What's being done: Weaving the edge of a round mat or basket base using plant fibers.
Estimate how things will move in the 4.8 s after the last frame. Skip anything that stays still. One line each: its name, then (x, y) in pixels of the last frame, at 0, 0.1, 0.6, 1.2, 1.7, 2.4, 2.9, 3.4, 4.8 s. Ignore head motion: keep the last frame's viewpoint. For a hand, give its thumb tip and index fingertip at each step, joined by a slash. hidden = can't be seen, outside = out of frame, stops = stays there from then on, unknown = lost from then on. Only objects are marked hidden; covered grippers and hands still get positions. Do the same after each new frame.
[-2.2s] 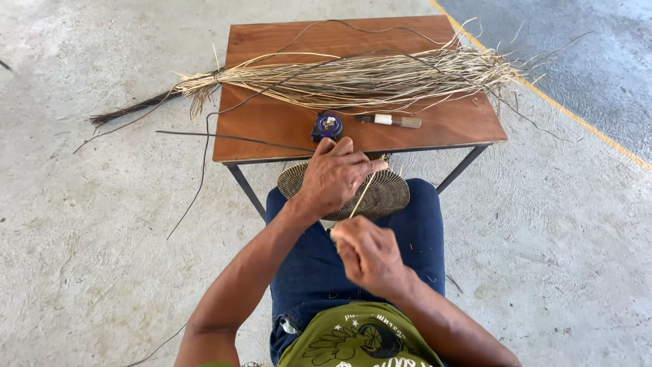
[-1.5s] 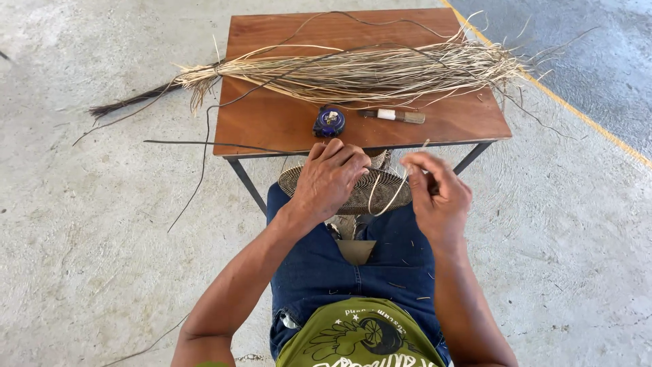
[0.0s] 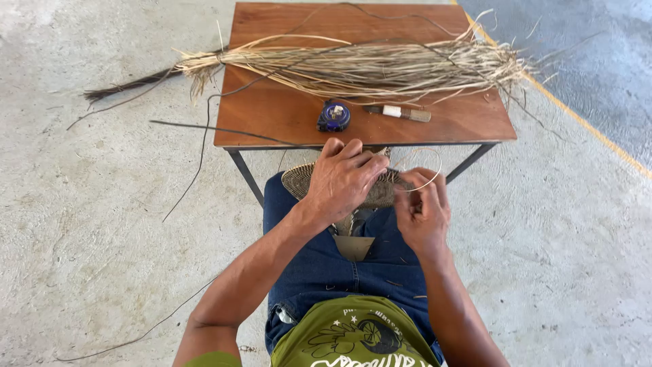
pale weaving fiber strand: (428, 181) (435, 171) (416, 124) (402, 131) (369, 215) (401, 196) (412, 204) (412, 185) (405, 134)
blue-handled awl: hidden hidden hidden hidden (381, 254) (402, 228) (412, 215) hidden hidden
left hand: (383, 173)/(384, 162) (383, 173)/(389, 161) (383, 169)/(401, 161) (378, 172)/(397, 158) (378, 170)/(395, 159) (376, 174)/(380, 161) (377, 178)/(378, 166) (381, 177)/(380, 169) (375, 178)/(398, 164)
right hand: (401, 182)/(407, 172) (401, 181)/(405, 173) (402, 150)/(402, 147) (385, 188)/(384, 183) (332, 287)/(331, 282) (403, 164)/(403, 157) (395, 168)/(397, 163) (395, 168)/(389, 168) (394, 181)/(399, 175)

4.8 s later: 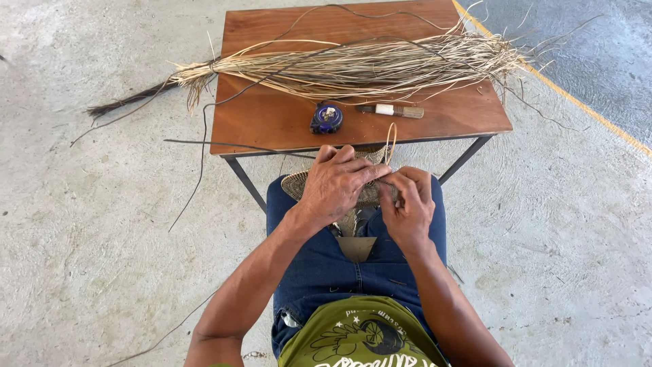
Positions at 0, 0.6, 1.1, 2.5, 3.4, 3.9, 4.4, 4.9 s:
pale weaving fiber strand: (392, 138) (366, 206) (380, 217) (394, 187) (393, 146) (383, 146) (379, 190) (381, 211)
left hand: (365, 182)/(387, 167) (367, 180)/(387, 167) (374, 179)/(374, 165) (367, 182)/(372, 171) (366, 186)/(390, 171) (363, 184)/(385, 168) (364, 184)/(385, 171) (370, 178)/(376, 158)
right hand: (385, 185)/(389, 178) (358, 256)/(351, 256) (419, 180)/(418, 174) (385, 171)/(381, 170) (390, 159)/(392, 154) (378, 185)/(382, 180) (398, 205)/(395, 203) (438, 188)/(439, 186)

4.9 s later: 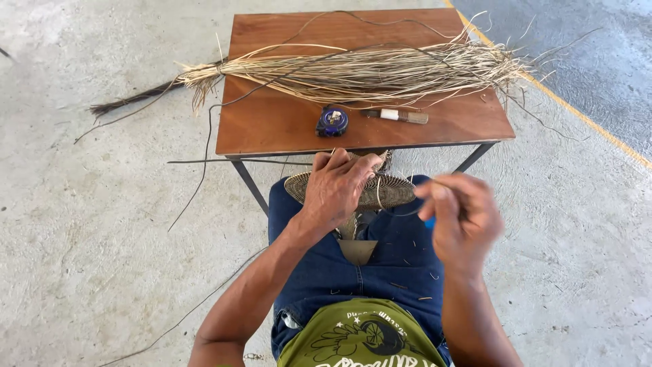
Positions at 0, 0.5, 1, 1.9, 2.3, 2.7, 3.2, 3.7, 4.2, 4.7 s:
round woven mat: (351, 190) (352, 186) (350, 188) (346, 205) (345, 208) (348, 205) (358, 192) (358, 185) stops
pale weaving fiber strand: (385, 209) (407, 189) (400, 190) (385, 231) (385, 234) (388, 229) (422, 181) (420, 165) (420, 137) (399, 138)
left hand: (373, 175)/(380, 156) (359, 176)/(360, 165) (355, 181)/(355, 172) (349, 229)/(323, 223) (354, 220)/(324, 212) (359, 213)/(349, 205) (386, 178)/(386, 168) (391, 167)/(391, 156) (387, 171)/(397, 158) (383, 168)/(401, 157)
right hand: (443, 187)/(443, 184) (393, 164)/(397, 158) (386, 171)/(387, 165) (378, 215)/(383, 209) (379, 219)/(381, 209) (384, 213)/(387, 205) (405, 182)/(406, 178) (399, 181)/(410, 166) (413, 152)/(416, 152) (399, 172)/(407, 164)

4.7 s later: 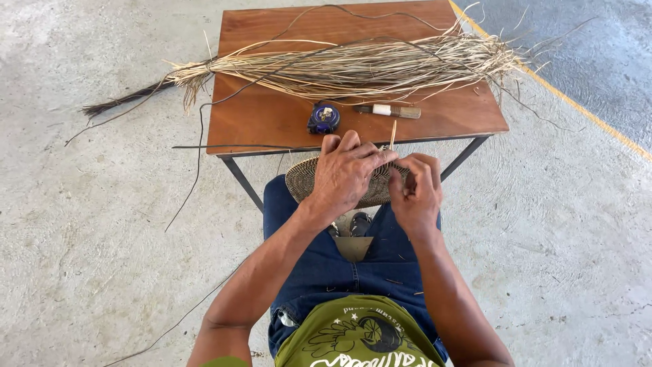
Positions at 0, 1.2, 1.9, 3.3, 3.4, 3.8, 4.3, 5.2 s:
pale weaving fiber strand: (393, 135) (403, 193) (416, 178) (409, 170) (408, 167) (410, 138) (386, 135) (388, 149)
left hand: (378, 165)/(396, 153) (383, 166)/(387, 154) (373, 173)/(375, 161) (381, 172)/(383, 162) (382, 170)/(382, 161) (379, 173)/(391, 159) stops
right hand: (395, 168)/(401, 160) (433, 211)/(443, 209) (401, 158)/(403, 153) (400, 178)/(404, 166) (391, 183)/(399, 172) (403, 152)/(406, 150) (394, 169)/(400, 162) (390, 179)/(395, 175)

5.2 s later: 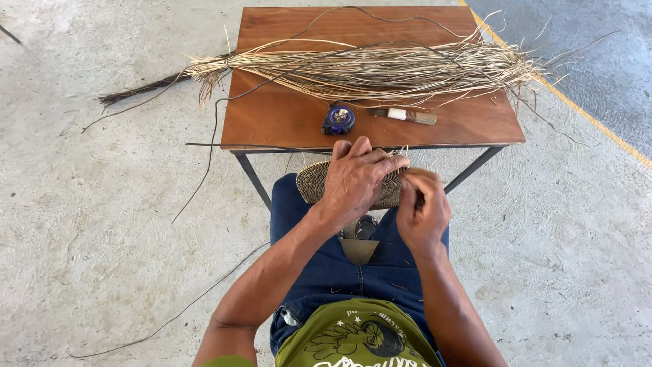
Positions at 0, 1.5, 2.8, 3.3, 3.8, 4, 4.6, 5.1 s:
round woven mat: (362, 185) (363, 189) (366, 204) (364, 199) (373, 189) stops
pale weaving fiber strand: (404, 153) (417, 177) (412, 215) (415, 211) (442, 173) (445, 164) (435, 149) (434, 149)
left hand: (389, 173)/(406, 161) (385, 176)/(391, 161) (374, 216)/(361, 208) (393, 207)/(374, 200) (410, 174)/(411, 164) (410, 177)/(413, 166) (408, 172)/(434, 171) (414, 173)/(432, 165)
right hand: (404, 183)/(410, 179) (406, 166)/(410, 159) (404, 211)/(408, 202) (410, 211)/(414, 201) (424, 186)/(432, 176) (440, 176)/(445, 173) (444, 158)/(448, 155) (422, 177)/(432, 176)

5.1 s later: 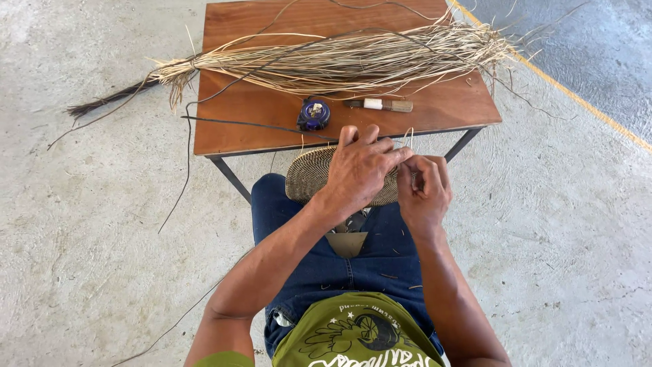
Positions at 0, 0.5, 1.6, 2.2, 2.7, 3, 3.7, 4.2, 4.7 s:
pale weaving fiber strand: (410, 136) (437, 140) (408, 164) (415, 167) (411, 166) (407, 154) (397, 144) (395, 141) (414, 145)
left hand: (392, 161)/(409, 152) (388, 157)/(405, 137) (380, 162)/(383, 148) (381, 167)/(382, 154) (378, 168)/(383, 154) (384, 163)/(384, 157) (374, 168)/(402, 160) (373, 166)/(397, 151) (378, 163)/(381, 156)
right hand: (400, 165)/(409, 163) (449, 175)/(461, 175) (407, 153)/(407, 143) (404, 156)/(407, 152) (399, 159)/(405, 140) (401, 176)/(407, 161) (404, 148)/(405, 144) (391, 173)/(399, 168) (391, 175)/(402, 165)

